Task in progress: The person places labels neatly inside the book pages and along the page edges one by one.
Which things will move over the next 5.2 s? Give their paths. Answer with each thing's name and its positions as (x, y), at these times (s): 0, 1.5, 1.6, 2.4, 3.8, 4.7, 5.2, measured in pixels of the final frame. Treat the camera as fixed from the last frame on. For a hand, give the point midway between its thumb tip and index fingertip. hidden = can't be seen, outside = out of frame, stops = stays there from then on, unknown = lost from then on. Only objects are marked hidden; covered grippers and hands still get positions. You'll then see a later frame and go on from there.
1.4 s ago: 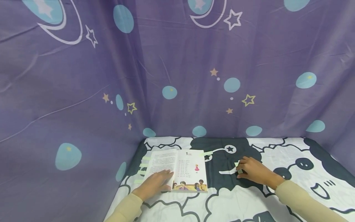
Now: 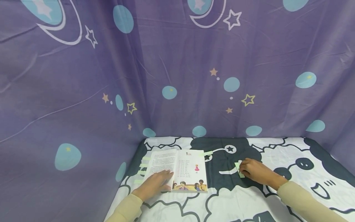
right hand: (237, 173) (233, 165) (233, 164) (233, 164) (234, 161) (234, 160) (228, 160)

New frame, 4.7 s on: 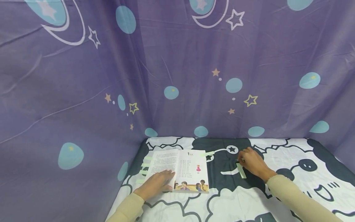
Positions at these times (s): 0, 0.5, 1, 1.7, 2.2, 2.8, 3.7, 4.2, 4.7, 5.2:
pale green sticky label: (239, 162) (233, 160) (226, 159) (216, 157) (211, 158) (205, 160) (203, 161) (204, 161) (204, 161) (210, 162)
right hand: (236, 160) (230, 160) (224, 159) (215, 158) (209, 157) (202, 158) (199, 163) (198, 165) (200, 165) (212, 165)

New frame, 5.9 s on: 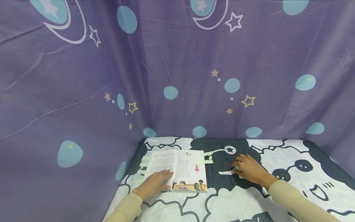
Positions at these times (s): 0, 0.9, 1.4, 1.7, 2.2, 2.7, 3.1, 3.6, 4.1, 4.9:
right hand: (229, 169) (235, 175) (237, 173) (235, 172) (237, 168) (235, 166) (232, 168) (232, 167) (233, 165) (233, 164)

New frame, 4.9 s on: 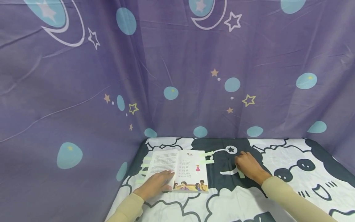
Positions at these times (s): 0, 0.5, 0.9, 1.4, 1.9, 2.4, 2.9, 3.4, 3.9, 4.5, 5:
pale green sticky label: hidden (238, 164) (238, 164) (237, 162) (232, 160) (220, 162) (209, 164) (206, 167) (203, 170) hidden hidden
right hand: (234, 164) (234, 162) (235, 162) (235, 160) (227, 160) (217, 162) (206, 164) (199, 167) (198, 170) (200, 176) (199, 173)

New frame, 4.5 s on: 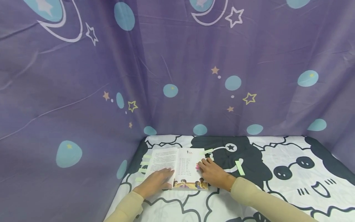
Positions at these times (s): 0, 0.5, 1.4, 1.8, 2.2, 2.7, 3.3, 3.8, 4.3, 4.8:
right hand: (200, 174) (199, 171) (218, 170) (231, 172) (239, 174) (242, 175) (238, 174) (237, 174) (233, 167) (233, 165)

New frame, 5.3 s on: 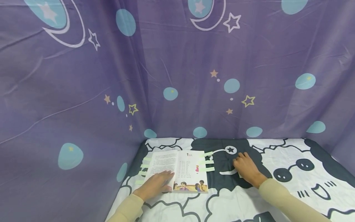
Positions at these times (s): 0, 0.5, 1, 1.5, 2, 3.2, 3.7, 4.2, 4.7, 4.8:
pale green sticky label: hidden hidden hidden (237, 165) (237, 165) (217, 170) (209, 176) (206, 179) (203, 179) (202, 179)
right hand: (235, 165) (233, 164) (233, 163) (234, 162) (232, 162) (211, 171) (203, 176) (199, 181) (199, 185) (200, 186)

